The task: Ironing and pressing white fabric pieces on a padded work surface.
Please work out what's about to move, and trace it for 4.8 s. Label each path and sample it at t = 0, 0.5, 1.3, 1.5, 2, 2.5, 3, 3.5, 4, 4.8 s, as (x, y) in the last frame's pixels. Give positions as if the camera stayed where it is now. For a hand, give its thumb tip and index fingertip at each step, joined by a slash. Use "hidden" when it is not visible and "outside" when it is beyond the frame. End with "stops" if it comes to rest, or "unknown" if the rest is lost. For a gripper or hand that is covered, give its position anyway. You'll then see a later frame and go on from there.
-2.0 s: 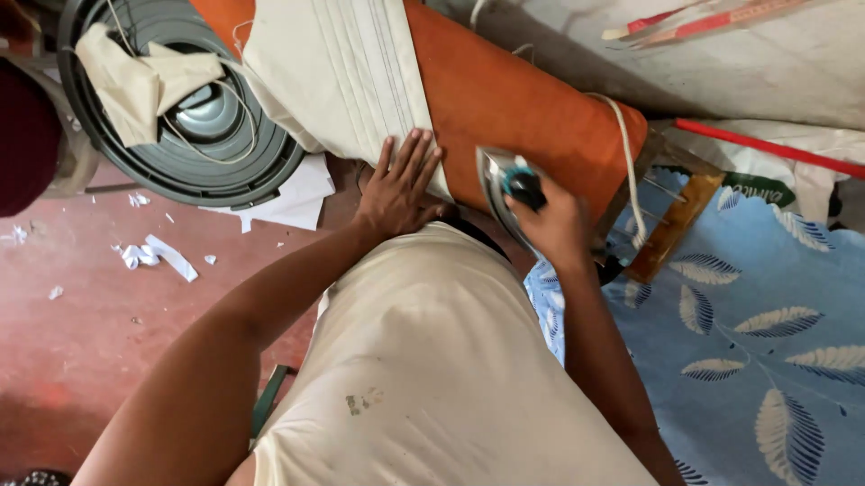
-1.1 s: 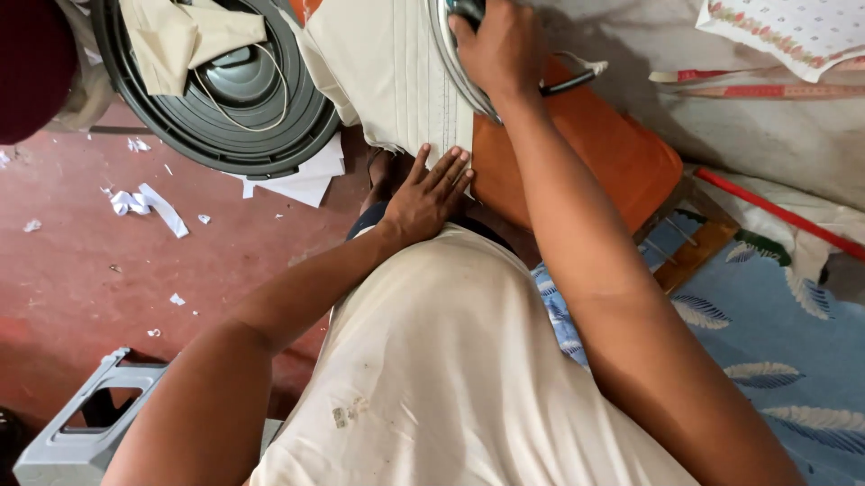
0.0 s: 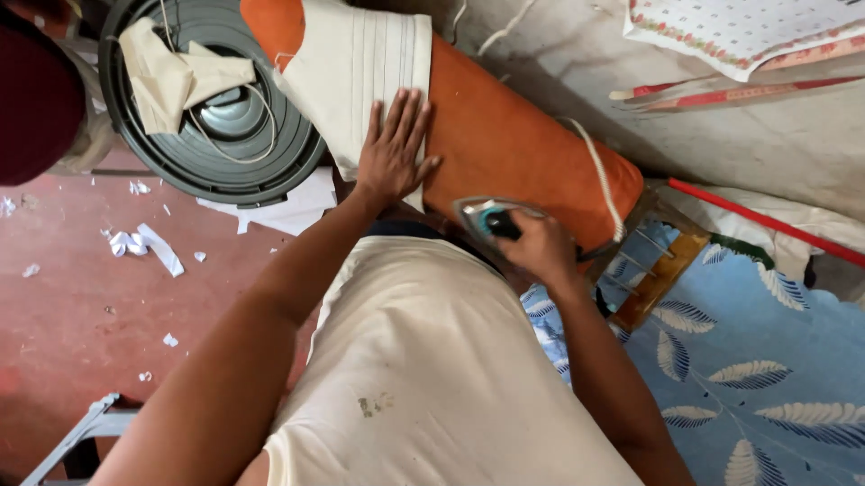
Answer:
steel iron with black handle and teal dial: (503, 229) (453, 150) (464, 138) (474, 145) (476, 146) (473, 149) (413, 96) (402, 93) (470, 180) (545, 202)
white fabric piece with stitched band: (362, 84) (359, 95) (360, 98) (360, 95) (350, 79) (356, 83) (341, 76) (340, 83) (347, 69) (370, 90)
left hand: (441, 154)/(429, 103) (406, 189)/(407, 167) (410, 160)/(392, 150) (402, 147)/(395, 136) (385, 126)/(374, 142) (411, 175)/(398, 134) (407, 208)/(391, 153) (391, 191)/(384, 155) (421, 96)/(410, 51) (437, 210)/(419, 155)
right hand: (493, 238)/(502, 216) (443, 153)/(458, 131) (454, 127)/(484, 133) (463, 131)/(492, 140) (467, 134)/(494, 138) (465, 135)/(486, 136) (396, 88)/(420, 73) (390, 85)/(405, 69) (459, 177)/(471, 147) (543, 188)/(568, 193)

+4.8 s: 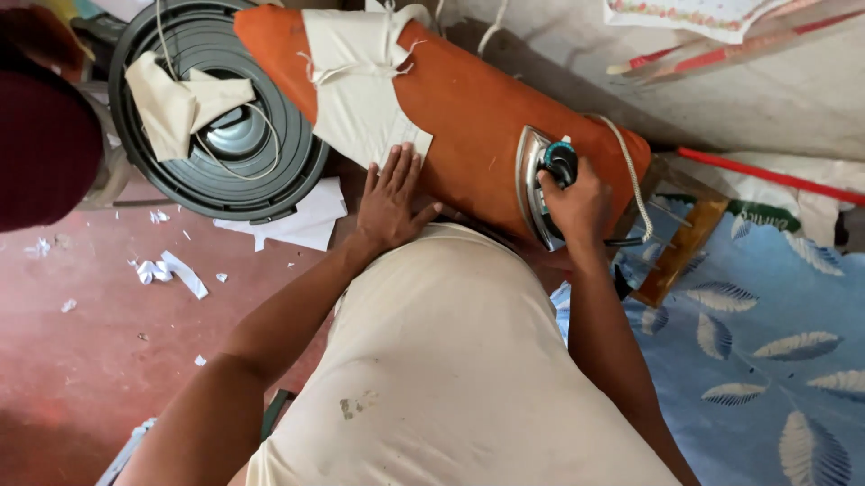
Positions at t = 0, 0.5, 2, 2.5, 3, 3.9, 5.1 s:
steel iron with black handle and teal dial: (549, 186) (522, 162) (523, 152) (527, 156) (528, 157) (526, 152) (522, 158)
left hand: (441, 205)/(417, 153) (367, 127)/(339, 84) outside (408, 2)/(399, 1) outside (404, 24)/(413, 10) (356, 81)/(349, 40)
right hand: (544, 172)/(570, 174) (511, 153)/(539, 159) (514, 144)/(541, 143) (519, 151)/(544, 142) (522, 152)/(545, 151) (516, 147)/(544, 143) (514, 144)/(542, 148)

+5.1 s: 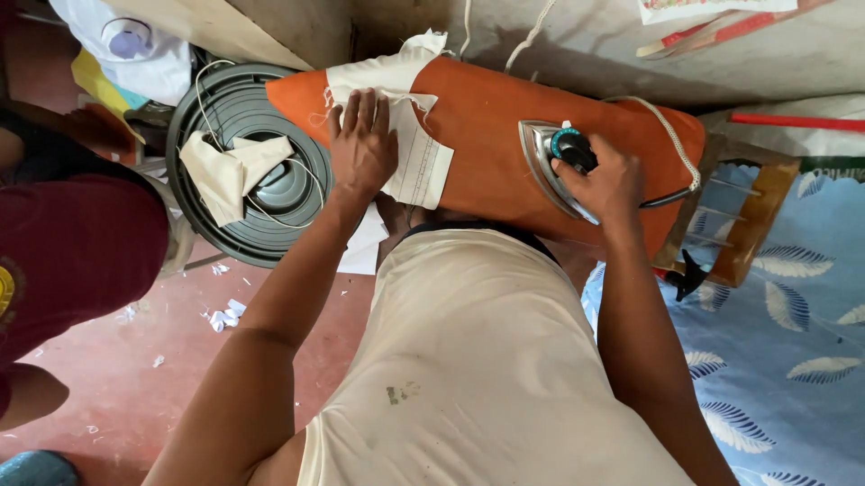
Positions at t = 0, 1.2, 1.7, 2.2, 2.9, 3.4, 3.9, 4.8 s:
white fabric piece with stitched band: (400, 130) (400, 118) (392, 122) (393, 121) (390, 124) (380, 128) (361, 136) (411, 126)
red spray bottle with black nozzle: (680, 277) (680, 277) (668, 278) (669, 269) (609, 217) (452, 156) (398, 155) (667, 291)
left hand: (394, 130)/(384, 96) (422, 145)/(400, 98) (431, 143)/(413, 90) (396, 140)/(368, 84) (408, 131)/(386, 97) (389, 157)/(371, 128) (339, 149)/(320, 129) (398, 120)/(387, 95)
right hand: (557, 159)/(587, 157) (693, 204)/(735, 195) (657, 292)/(690, 280) (675, 272)/(695, 275) (604, 180)/(597, 172) (408, 115)/(430, 132) (341, 123)/(374, 135) (700, 270)/(699, 279)

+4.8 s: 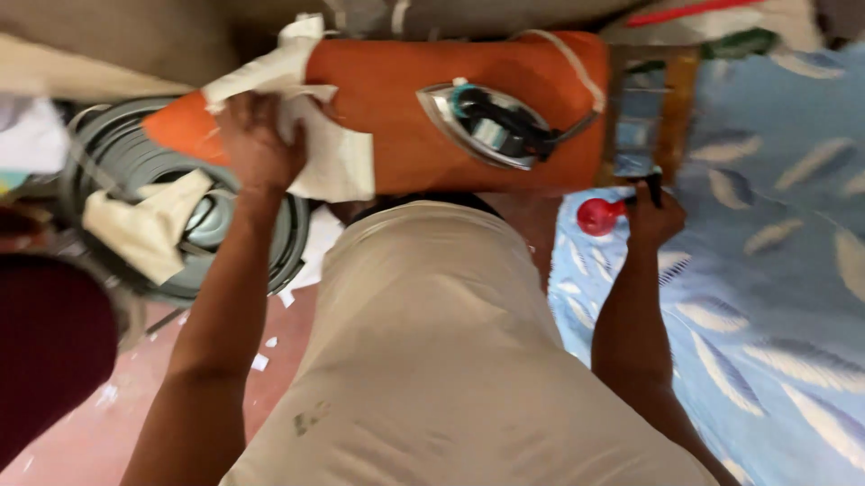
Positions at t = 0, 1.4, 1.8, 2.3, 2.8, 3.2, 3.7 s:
steel iron with black handle and teal dial: (487, 124) (447, 122) (383, 111) (354, 109) (313, 106) (290, 109) (242, 110)
white fabric piece with stitched band: (314, 124) (277, 132) (280, 128) (285, 131) (278, 154) (282, 160) (292, 167)
red spray bottle with black nozzle: (616, 209) (558, 195) stops
left hand: (297, 121)/(275, 99) (322, 109)/(301, 97) (296, 127)/(278, 99) (299, 140)/(284, 118) (234, 138)/(225, 130) (226, 169)/(224, 174) (238, 187)/(229, 188)
right hand: (640, 180)/(642, 189) (411, 106)/(425, 101) (327, 100)/(352, 98) (299, 107)/(309, 98) (272, 122)/(258, 95) (253, 125)/(241, 93) (208, 132)/(201, 96)

